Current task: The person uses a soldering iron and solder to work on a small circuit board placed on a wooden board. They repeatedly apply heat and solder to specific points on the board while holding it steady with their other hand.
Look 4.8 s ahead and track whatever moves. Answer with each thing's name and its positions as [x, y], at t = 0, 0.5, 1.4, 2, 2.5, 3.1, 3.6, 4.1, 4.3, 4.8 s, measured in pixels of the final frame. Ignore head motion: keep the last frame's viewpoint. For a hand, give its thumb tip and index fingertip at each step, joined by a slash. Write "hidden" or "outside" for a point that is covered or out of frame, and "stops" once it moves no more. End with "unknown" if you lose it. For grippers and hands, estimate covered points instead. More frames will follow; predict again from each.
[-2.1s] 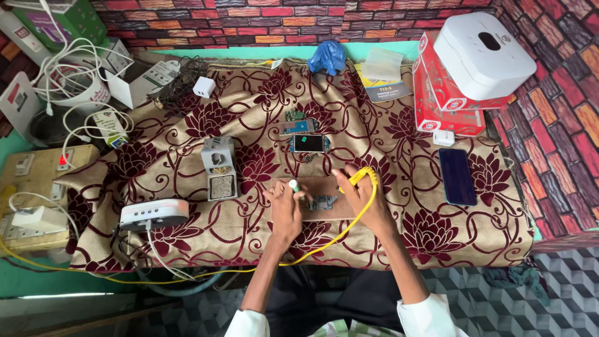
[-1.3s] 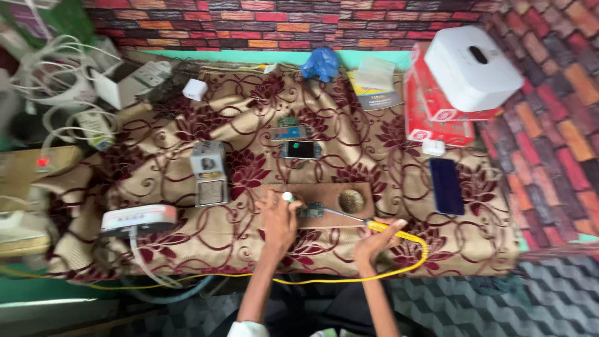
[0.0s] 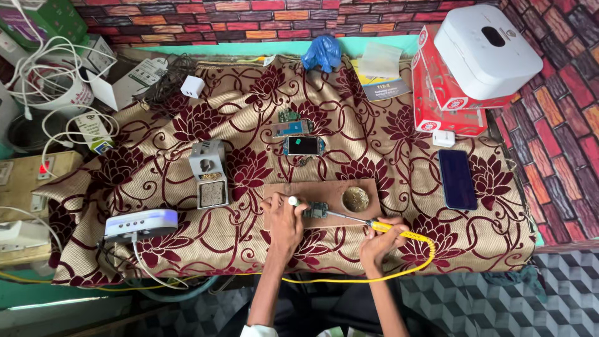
yellow soldering iron: [380, 226] [377, 228] [376, 226] [377, 227] [376, 225] [376, 226] [359, 219] [388, 220] [382, 219] [381, 224]
left hand: [300, 206]/[306, 205] [301, 203]/[301, 203] [300, 205]/[302, 203] [304, 204]/[299, 203] [301, 205]/[300, 203] [302, 205]/[300, 204] [304, 205]/[298, 201] stops
right hand: [409, 228]/[386, 225] [405, 228]/[382, 226] [405, 228]/[383, 225] [406, 228]/[384, 226] [406, 227]/[386, 224] [402, 221]/[381, 224] [366, 209]/[358, 212] [417, 216]/[396, 218] [408, 216]/[391, 218] [411, 223]/[385, 224]

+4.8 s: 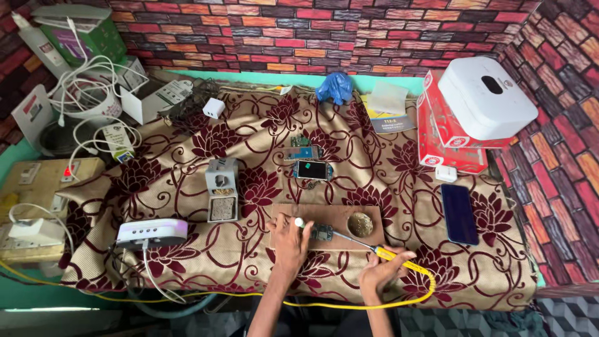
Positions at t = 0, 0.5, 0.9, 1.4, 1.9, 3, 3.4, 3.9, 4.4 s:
yellow soldering iron: [385, 253] [382, 251] [382, 252] [381, 252] [380, 252] [367, 234] [350, 225] [401, 260] [403, 252]
right hand: [415, 254]/[389, 253] [413, 253]/[389, 252] [413, 253]/[390, 254] [410, 251]/[387, 253] [406, 245]/[387, 253] [379, 221]/[368, 231] [342, 217]/[343, 223] [420, 262]/[404, 259] [415, 252]/[406, 248]

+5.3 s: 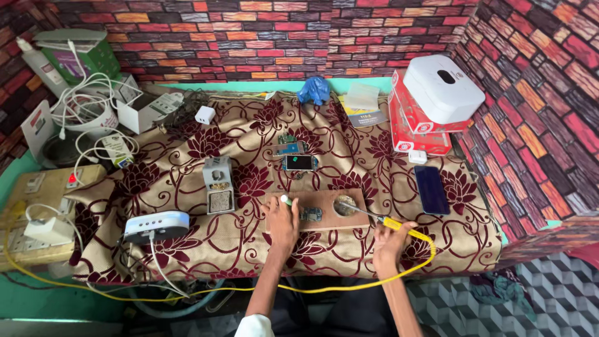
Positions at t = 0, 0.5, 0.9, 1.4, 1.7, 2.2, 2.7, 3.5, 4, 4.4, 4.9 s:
yellow soldering iron: [392, 224] [386, 252] [402, 260] [401, 258] [410, 262] [391, 244] [378, 225] [379, 224] [372, 215] [360, 214] [355, 205]
green and white precision screwdriver: [287, 201] [285, 221] [291, 206] [295, 221] [306, 201] [293, 212] [285, 203] [290, 215] [290, 209] stops
left hand: [295, 200]/[291, 205] [291, 225]/[296, 223] [292, 207]/[296, 203] [299, 227]/[302, 218] [302, 208]/[308, 199] [300, 217]/[304, 213] [288, 211]/[291, 208] [297, 217]/[295, 214] [295, 213]/[299, 207] [296, 207]/[296, 207] [297, 206]/[296, 207]
right hand: [413, 222]/[391, 221] [412, 253]/[388, 248] [434, 263]/[406, 256] [433, 264]/[404, 257] [442, 267]/[411, 258] [420, 248]/[392, 244] [407, 224]/[385, 225] [405, 224]/[387, 227] [396, 213]/[378, 215] [377, 204]/[364, 212] [369, 195]/[358, 204]

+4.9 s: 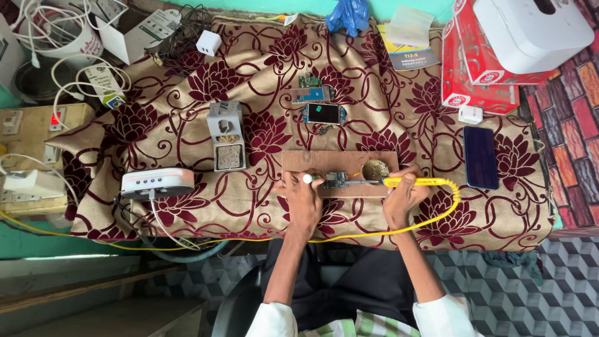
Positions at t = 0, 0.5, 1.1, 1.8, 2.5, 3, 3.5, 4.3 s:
yellow soldering iron: [391, 182] [387, 181] [381, 178] [372, 177] [365, 164] [368, 164] [374, 154] [362, 161]
green and white precision screwdriver: [310, 179] [311, 178] [314, 178] [310, 178] [316, 182] [308, 178] [310, 193] hidden
left hand: [319, 177]/[318, 178] [320, 176]/[319, 177] [319, 179]/[320, 179] [316, 182]/[318, 177] [325, 184]/[322, 183] [314, 184]/[316, 178] [295, 201]/[311, 191] [365, 169]/[367, 156]
right hand: [413, 174]/[394, 179] [404, 170]/[389, 176] [385, 165]/[378, 173] [377, 160]/[372, 171] [352, 162]/[355, 161] [357, 164]/[357, 158] [358, 151]/[367, 162] [351, 177]/[361, 162]

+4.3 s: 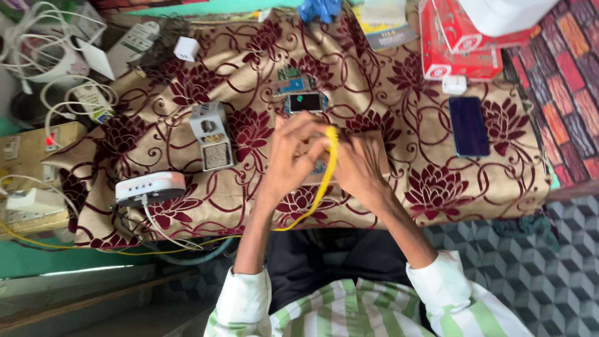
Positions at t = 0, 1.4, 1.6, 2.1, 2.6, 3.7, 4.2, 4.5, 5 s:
yellow soldering iron: [330, 137] [294, 154] [291, 153] [297, 146] [301, 136] [300, 138] [300, 138] [303, 139] [311, 135]
left hand: [328, 143]/[328, 130] [275, 162]/[283, 154] [277, 155]/[286, 150] [293, 145]/[299, 139] [289, 132]/[299, 131] [284, 130]/[296, 132] [287, 131]/[300, 133] [290, 132]/[302, 135] [312, 127]/[317, 135]
right hand: [326, 155]/[334, 139] [387, 245]/[385, 240] [383, 247]/[382, 242] [381, 246]/[380, 242] [375, 239]/[381, 241] stops

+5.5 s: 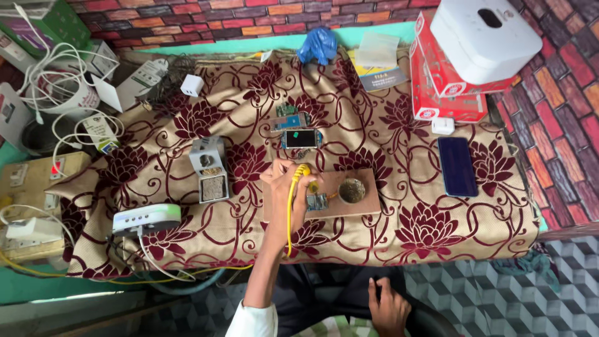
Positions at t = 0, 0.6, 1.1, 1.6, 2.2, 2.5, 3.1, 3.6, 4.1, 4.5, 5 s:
yellow soldering iron: [309, 180] [318, 204] [397, 260] [430, 256] [448, 249] [449, 249] [445, 251] [459, 249] [477, 259] [488, 258] [489, 260]
small blue-green circuit board with metal shields: [316, 201] [316, 201] [316, 201] [316, 201] [320, 212] [311, 201] [319, 172] [324, 165] stops
left hand: [309, 179]/[315, 182] [310, 220]/[327, 202] [415, 310]/[421, 293] [367, 274]/[344, 242] [305, 232]/[305, 224] [307, 214]/[297, 201] [307, 188]/[324, 167] [269, 163]/[273, 142] [278, 122]/[275, 95] [276, 108]/[281, 96] [280, 107]/[287, 105]
right hand: [372, 284]/[380, 286] [382, 289]/[389, 287] [403, 277]/[424, 275] [452, 274]/[450, 263] [471, 271]/[469, 258] [475, 274]/[472, 258] [471, 276]/[468, 262] [482, 275]/[483, 260] [504, 259]/[490, 239] [501, 258]/[453, 256] [491, 247]/[460, 250]

